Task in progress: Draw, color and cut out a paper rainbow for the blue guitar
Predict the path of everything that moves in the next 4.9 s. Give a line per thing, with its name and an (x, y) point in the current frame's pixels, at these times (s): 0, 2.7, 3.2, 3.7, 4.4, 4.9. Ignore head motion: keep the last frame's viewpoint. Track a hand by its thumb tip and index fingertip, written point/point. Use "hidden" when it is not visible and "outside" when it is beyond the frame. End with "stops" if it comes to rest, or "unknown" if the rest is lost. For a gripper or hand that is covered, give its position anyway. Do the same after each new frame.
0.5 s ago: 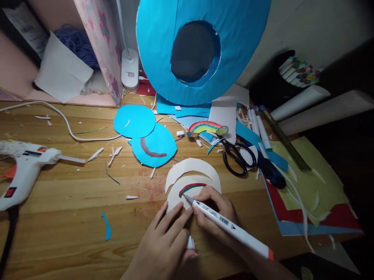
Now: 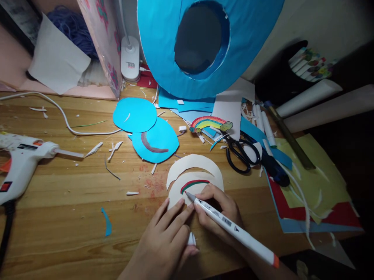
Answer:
white paper with rainbow drawing: (192, 189) (206, 202) stops
white marker with orange end: hidden hidden hidden (255, 155) (216, 197) outside
right hand: (197, 205)/(200, 204) (342, 44)/(349, 40) (365, 15)/(372, 15) outside (256, 162)/(245, 149) unknown

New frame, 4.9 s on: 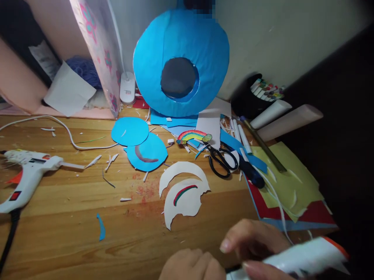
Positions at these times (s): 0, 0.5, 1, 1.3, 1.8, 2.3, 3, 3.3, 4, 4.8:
white marker with orange end: (289, 262) (249, 209) (221, 227) (221, 227) (220, 230) (219, 233) (220, 230) (220, 231) (225, 229) (225, 229)
white marker cap: hidden (178, 256) (184, 245) stops
left hand: (221, 273)/(214, 279) (181, 268)/(171, 256) (185, 245)/(180, 243) (185, 244)/(182, 241) (185, 244)/(179, 245) (186, 242)/(179, 243) (185, 241)/(178, 245) (186, 240)/(180, 243) (182, 241)/(177, 244) (183, 243)/(178, 243)

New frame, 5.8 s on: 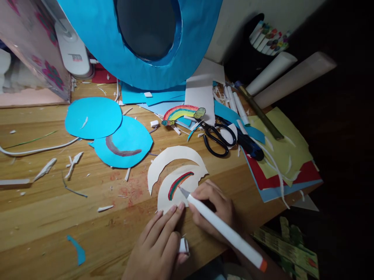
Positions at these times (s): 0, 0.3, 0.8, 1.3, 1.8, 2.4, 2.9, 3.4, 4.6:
white marker with orange end: (223, 228) (221, 232) (225, 225) (224, 224) (224, 221) (223, 220) (224, 223) (228, 220) (234, 221)
right hand: (192, 201)/(194, 201) (192, 203)/(193, 204) (192, 203)/(194, 201) (190, 208)/(193, 208) (189, 208)/(193, 208) (190, 209)/(193, 208) (191, 205)/(194, 206) (196, 198)/(199, 197) (201, 190)/(205, 188)

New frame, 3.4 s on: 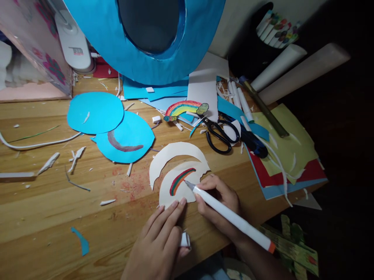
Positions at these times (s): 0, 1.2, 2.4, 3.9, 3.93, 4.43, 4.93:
white marker with orange end: (230, 216) (236, 216) (231, 216) (226, 182) (225, 181) (214, 180) (260, 204)
white marker cap: (185, 240) (185, 240) (185, 240) (183, 245) (183, 244) (175, 226) (187, 217)
left hand: (185, 240)/(182, 236) (184, 240)/(180, 235) (182, 240)/(180, 234) (188, 249)/(175, 243) (186, 248)/(173, 242) (177, 229)/(168, 225) (194, 224)/(187, 211)
right hand: (197, 194)/(201, 193) (203, 186)/(207, 184) (199, 189)/(201, 187) (200, 169)/(204, 163) (200, 168)/(205, 162) (192, 168)/(196, 163) (236, 209)/(214, 202)

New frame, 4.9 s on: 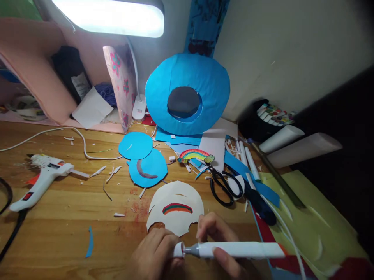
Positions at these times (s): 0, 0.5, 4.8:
white marker with orange end: (237, 250) (203, 237) hidden
white marker cap: (178, 250) (176, 261) hidden
left hand: (182, 256)/(180, 247) (180, 266)/(176, 250) unknown
right hand: (216, 247)/(202, 239) (174, 229)/(175, 221) (239, 193)/(233, 198)

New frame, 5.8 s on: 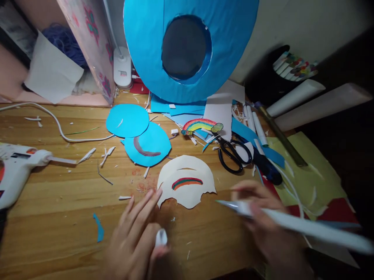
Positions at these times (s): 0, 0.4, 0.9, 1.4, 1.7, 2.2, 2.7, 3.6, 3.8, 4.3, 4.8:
white marker with green end: (298, 225) (243, 200) (228, 233) (228, 234) (228, 233) (227, 232) (229, 233) (235, 230) (238, 229) (239, 230) (232, 232)
white marker cap: (188, 251) (176, 242) (177, 240) stops
right hand: (257, 198)/(241, 191) (208, 190)/(208, 185) (196, 211)/(197, 206) (197, 210)/(198, 205) (198, 207)/(198, 203) (200, 204)/(200, 203) (201, 202)/(202, 200) (209, 198)/(211, 195) (210, 197)/(213, 194) (211, 197)/(213, 195) (206, 199)/(207, 200)

